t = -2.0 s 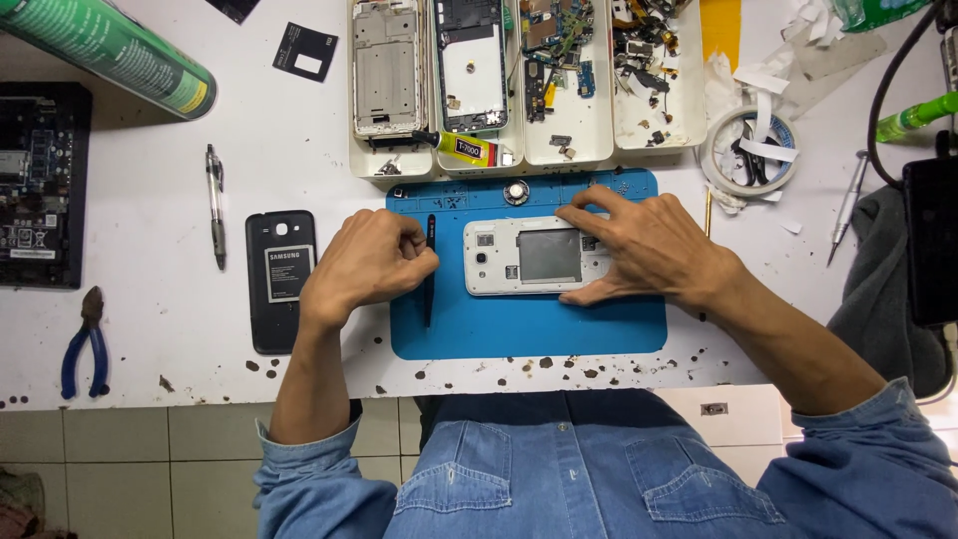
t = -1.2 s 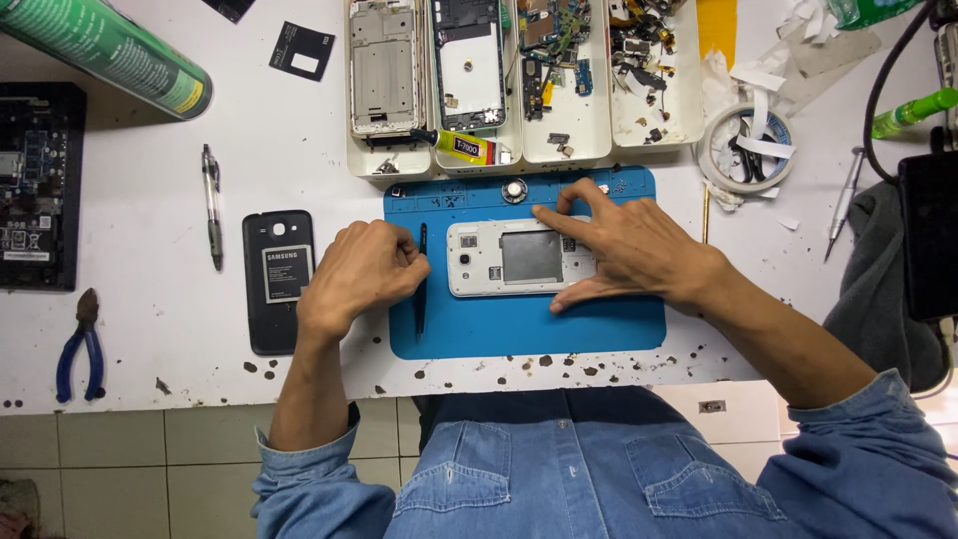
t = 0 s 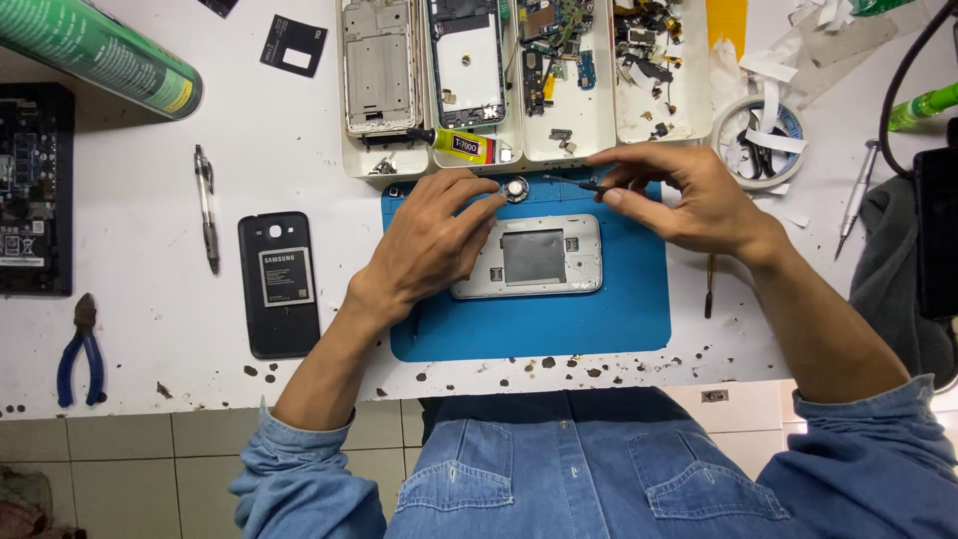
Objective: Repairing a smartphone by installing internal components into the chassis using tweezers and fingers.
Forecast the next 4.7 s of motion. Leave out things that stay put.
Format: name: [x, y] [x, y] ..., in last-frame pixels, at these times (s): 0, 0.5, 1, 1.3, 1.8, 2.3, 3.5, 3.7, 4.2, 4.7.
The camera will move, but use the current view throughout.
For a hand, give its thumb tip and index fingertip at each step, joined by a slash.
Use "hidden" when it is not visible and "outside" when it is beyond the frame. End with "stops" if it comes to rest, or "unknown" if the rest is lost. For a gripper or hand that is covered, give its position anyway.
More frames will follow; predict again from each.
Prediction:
small black precision screwdriver: [590, 186] [578, 190] [565, 198] [562, 198] [558, 193] [562, 195] [647, 185] [648, 185] [630, 186] [630, 188]
left hand: [489, 212]/[505, 198] [508, 221]/[516, 197] [520, 237]/[519, 199] [520, 239]/[519, 200] [520, 241]/[519, 200] [520, 240]/[519, 201] [488, 306]/[485, 221] [488, 300]/[484, 223] [435, 219]/[432, 194] [387, 185]/[392, 177]
right hand: [607, 191]/[592, 162] [594, 187]/[587, 180] [575, 201]/[571, 196] [570, 200]/[564, 194] [567, 194]/[559, 190] [570, 194]/[563, 191] [649, 197]/[629, 162] [657, 183]/[644, 150] [633, 203]/[628, 175] [636, 209]/[616, 173]

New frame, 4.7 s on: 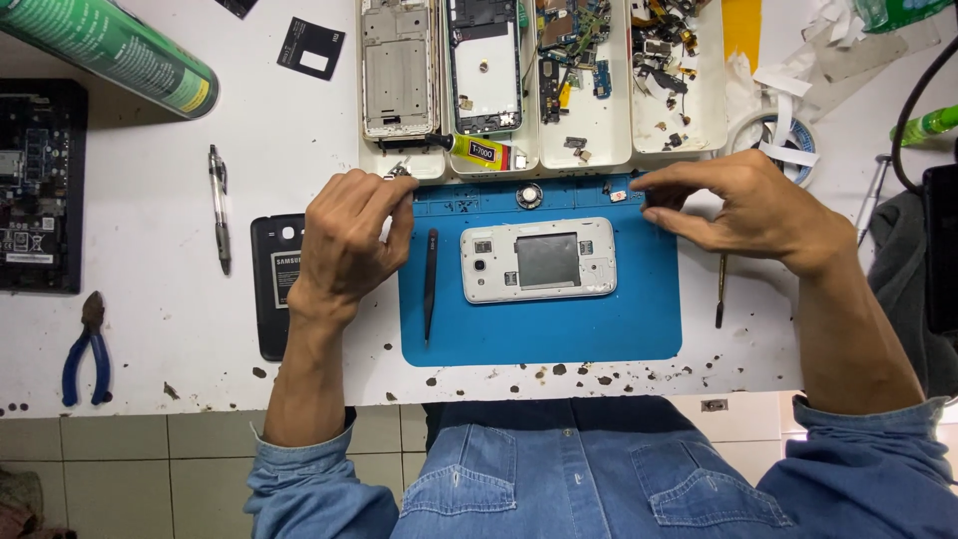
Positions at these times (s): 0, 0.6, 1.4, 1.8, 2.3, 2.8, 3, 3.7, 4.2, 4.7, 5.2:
small black precision screwdriver: [647, 199] [529, 194] [508, 195] [509, 196] [528, 195] [577, 218] [577, 217] [562, 217] stops
left hand: [406, 191]/[411, 184] [402, 194]/[425, 187] [420, 201]/[437, 201] [422, 203]/[438, 202] [464, 249]/[460, 213] [489, 305]/[491, 236] [488, 301]/[494, 233] [495, 308]/[501, 244] stops
right hand: [652, 221]/[633, 185] [531, 194]/[525, 181] [514, 196]/[507, 186] [514, 196]/[505, 188] [538, 192]/[532, 177] [590, 215]/[589, 199] [588, 216]/[588, 202] [573, 215]/[571, 202] stops

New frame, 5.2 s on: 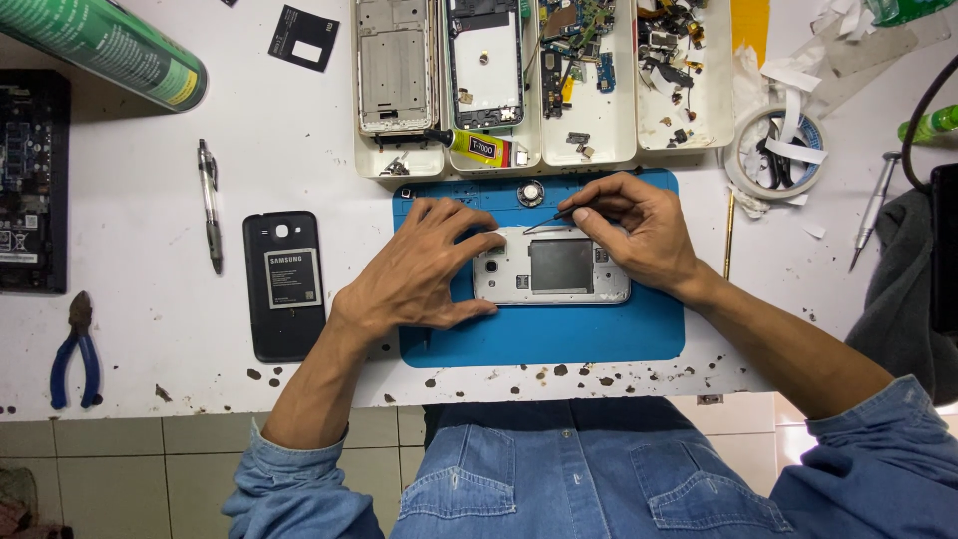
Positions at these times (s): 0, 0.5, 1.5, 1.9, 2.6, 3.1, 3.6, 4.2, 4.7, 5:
small black precision screwdriver: [564, 214] [564, 214] [564, 213] [564, 214] [555, 213] [554, 218] [550, 220] [548, 224] [542, 227] [536, 229]
right hand: [575, 214]/[574, 200] [576, 214]/[574, 199] [576, 214]/[574, 201] [576, 216]/[574, 202] [561, 217]/[550, 202] [557, 222]/[546, 201] [553, 225]/[541, 208] [552, 229]/[537, 214] [549, 232]/[531, 221] [545, 228]/[525, 217]

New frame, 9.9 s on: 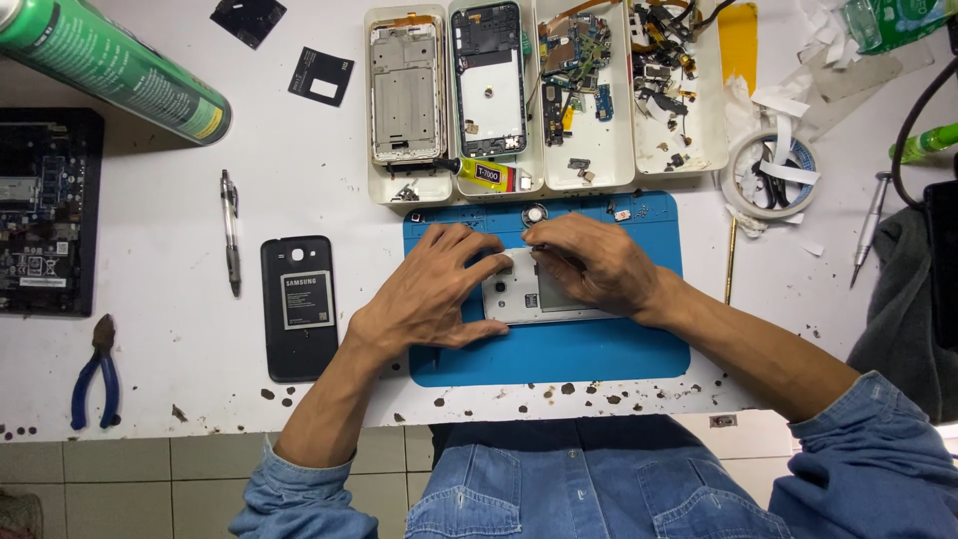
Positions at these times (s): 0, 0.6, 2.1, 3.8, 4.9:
left hand: [512, 331]/[508, 264] [512, 331]/[509, 265] [510, 332]/[506, 268] outside outside
right hand: [537, 253]/[524, 241] [541, 256]/[524, 245] [545, 250]/[522, 240] [538, 250]/[519, 240] [549, 227]/[531, 219]

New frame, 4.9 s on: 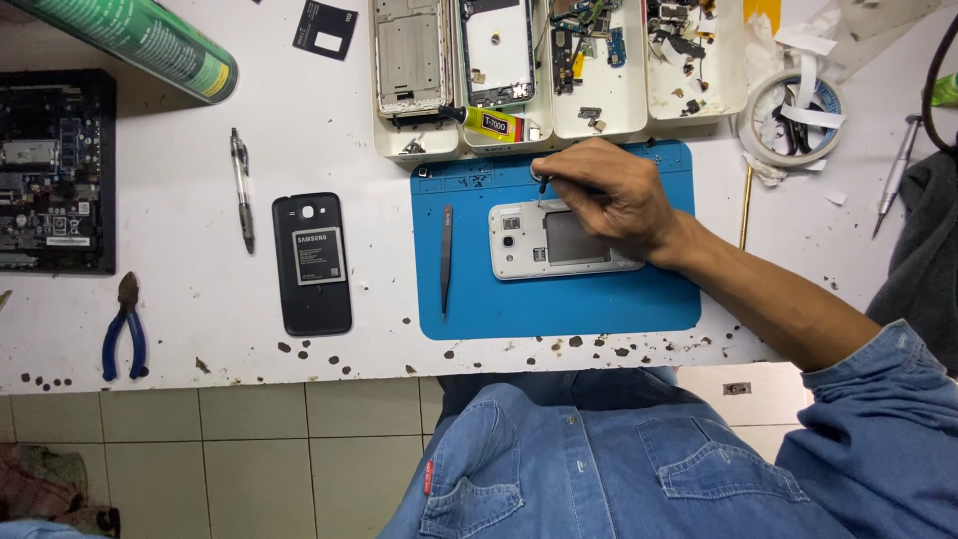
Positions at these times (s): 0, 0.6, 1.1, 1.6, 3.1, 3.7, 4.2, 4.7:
small black precision screwdriver: [543, 184] [545, 173] [545, 174] [551, 166] [545, 186] [539, 191] stops
right hand: [553, 175]/[534, 166] [567, 156]/[538, 153] [581, 163]/[543, 150] [583, 144]/[544, 140] [543, 191]/[540, 177] [547, 190]/[527, 183] [543, 194]/[533, 188] [541, 195]/[530, 191]

